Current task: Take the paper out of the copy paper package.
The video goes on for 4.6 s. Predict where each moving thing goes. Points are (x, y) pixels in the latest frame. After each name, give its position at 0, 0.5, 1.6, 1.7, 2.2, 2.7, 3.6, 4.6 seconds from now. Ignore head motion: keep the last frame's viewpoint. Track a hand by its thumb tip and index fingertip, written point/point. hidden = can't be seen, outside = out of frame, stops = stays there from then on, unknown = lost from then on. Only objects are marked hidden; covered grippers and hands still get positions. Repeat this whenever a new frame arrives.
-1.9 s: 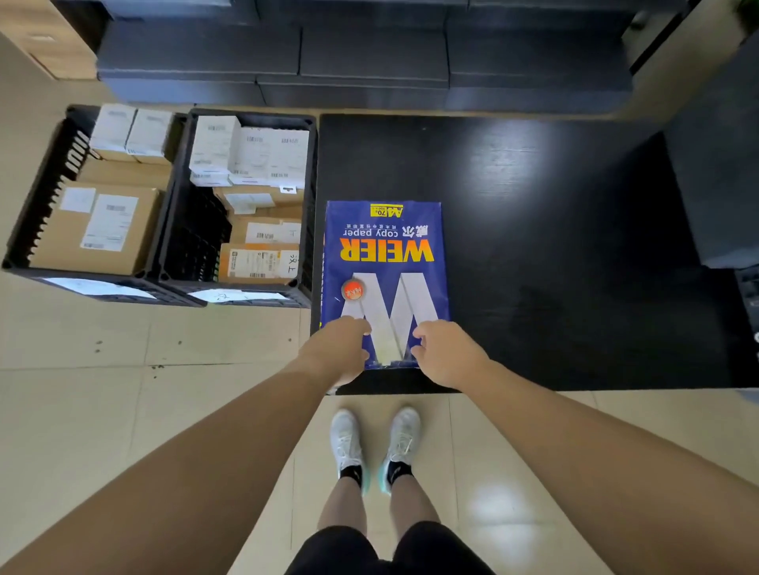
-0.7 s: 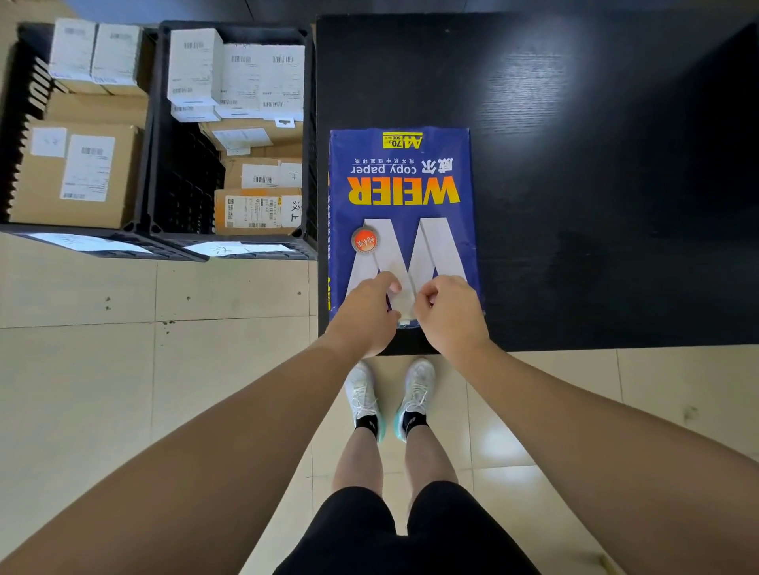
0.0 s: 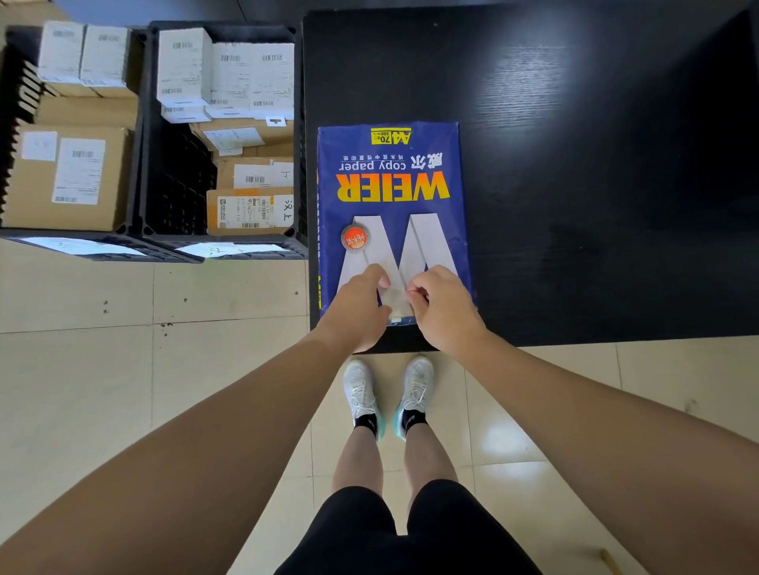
left hand: (383, 304)/(385, 284) (384, 299)/(391, 301) (392, 312)/(397, 310) (393, 319)/(397, 323) (399, 338)/(396, 346) (396, 345)/(385, 349) (390, 317)/(392, 315) (384, 299)/(390, 309)
right hand: (417, 292)/(412, 300) (406, 307)/(411, 295) (412, 316)/(415, 317) (411, 322)/(416, 327) (412, 338)/(421, 356) (405, 342)/(427, 355) (446, 335)/(449, 339) (469, 319)/(462, 324)

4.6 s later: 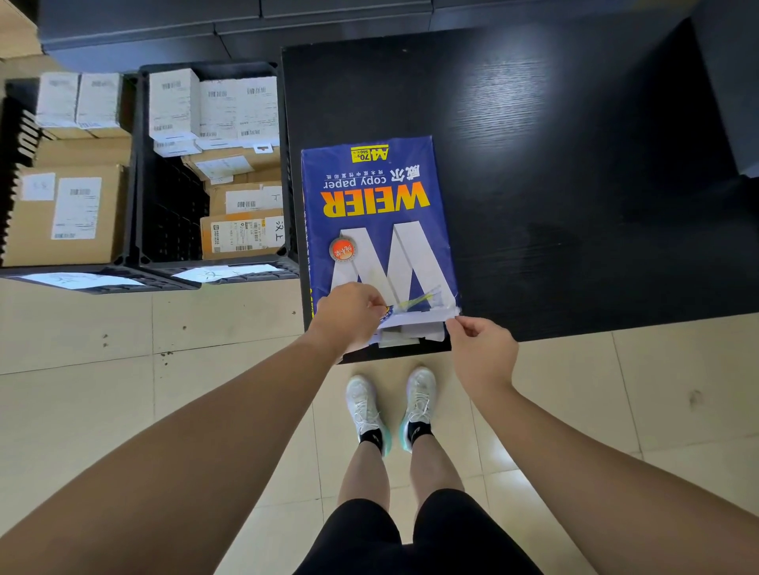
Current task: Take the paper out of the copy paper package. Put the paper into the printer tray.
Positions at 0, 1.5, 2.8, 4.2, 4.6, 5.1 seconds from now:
white paper sheets: (421, 318) (411, 322) (404, 393) outside outside outside
left hand: (374, 306)/(381, 316) (374, 311)/(378, 320) (365, 430)/(362, 429) outside outside outside
right hand: (456, 319)/(451, 325) (445, 312)/(447, 320) (464, 423)/(459, 426) outside outside outside

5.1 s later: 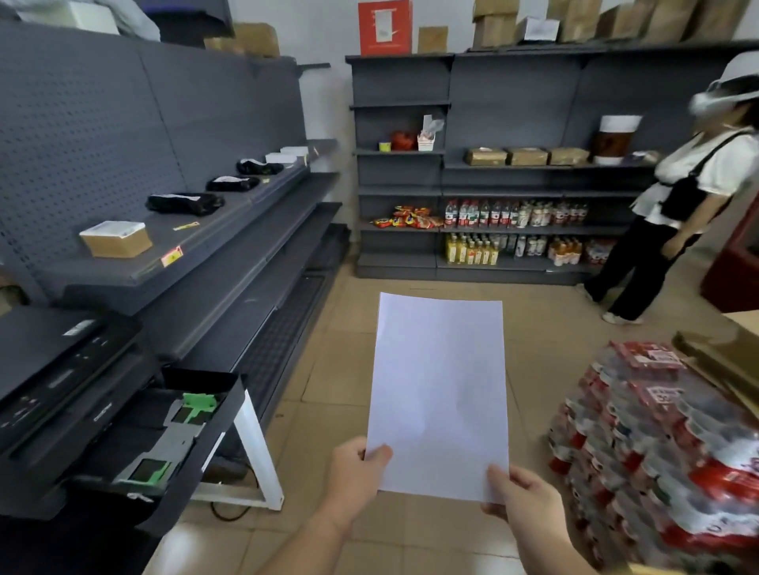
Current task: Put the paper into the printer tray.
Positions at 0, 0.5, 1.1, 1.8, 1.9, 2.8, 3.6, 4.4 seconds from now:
white paper sheets: (439, 396) (385, 310) (234, 341) (179, 409) (177, 412) (157, 417) (155, 428) (156, 430)
left hand: (387, 450)/(376, 465) (352, 347)/(337, 354) (232, 379)/(240, 378) (187, 441)/(193, 439) (186, 443)/(192, 439) (155, 445)/(160, 446) (146, 453)/(151, 461) (152, 452)/(146, 456)
right hand: (488, 475)/(486, 478) (419, 355)/(417, 354) (287, 345)/(291, 350) (231, 386)/(228, 387) (229, 386)/(225, 388) (199, 386)/(199, 392) (193, 400)/(204, 397) (193, 405)/(191, 404)

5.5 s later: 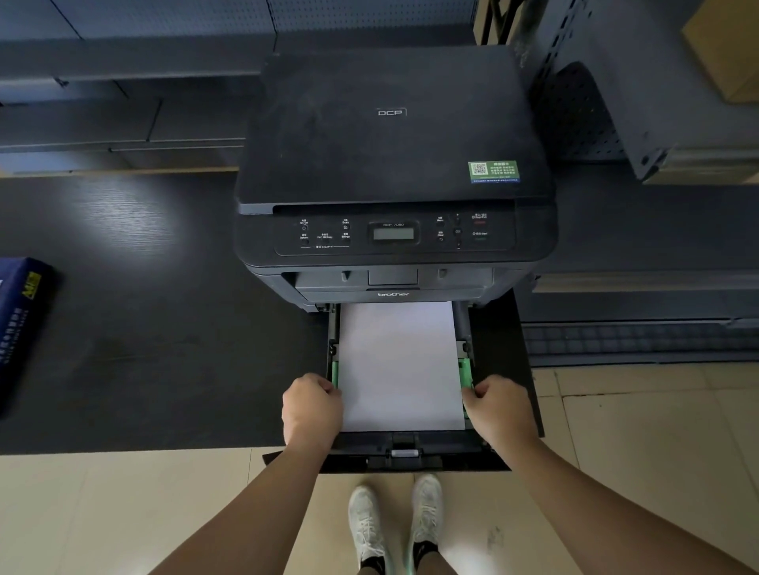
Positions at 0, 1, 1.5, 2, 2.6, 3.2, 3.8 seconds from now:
left hand: (331, 393)/(336, 393) (329, 400)/(331, 412) (328, 400)/(332, 414) (328, 398)/(332, 411) (328, 400)/(330, 409) (312, 418)/(281, 382) (323, 465)/(276, 433)
right hand: (468, 389)/(474, 403) (465, 393)/(470, 407) (465, 392)/(469, 402) (463, 391)/(467, 401) (463, 390)/(471, 408) (497, 432)/(512, 395) (485, 464)/(496, 444)

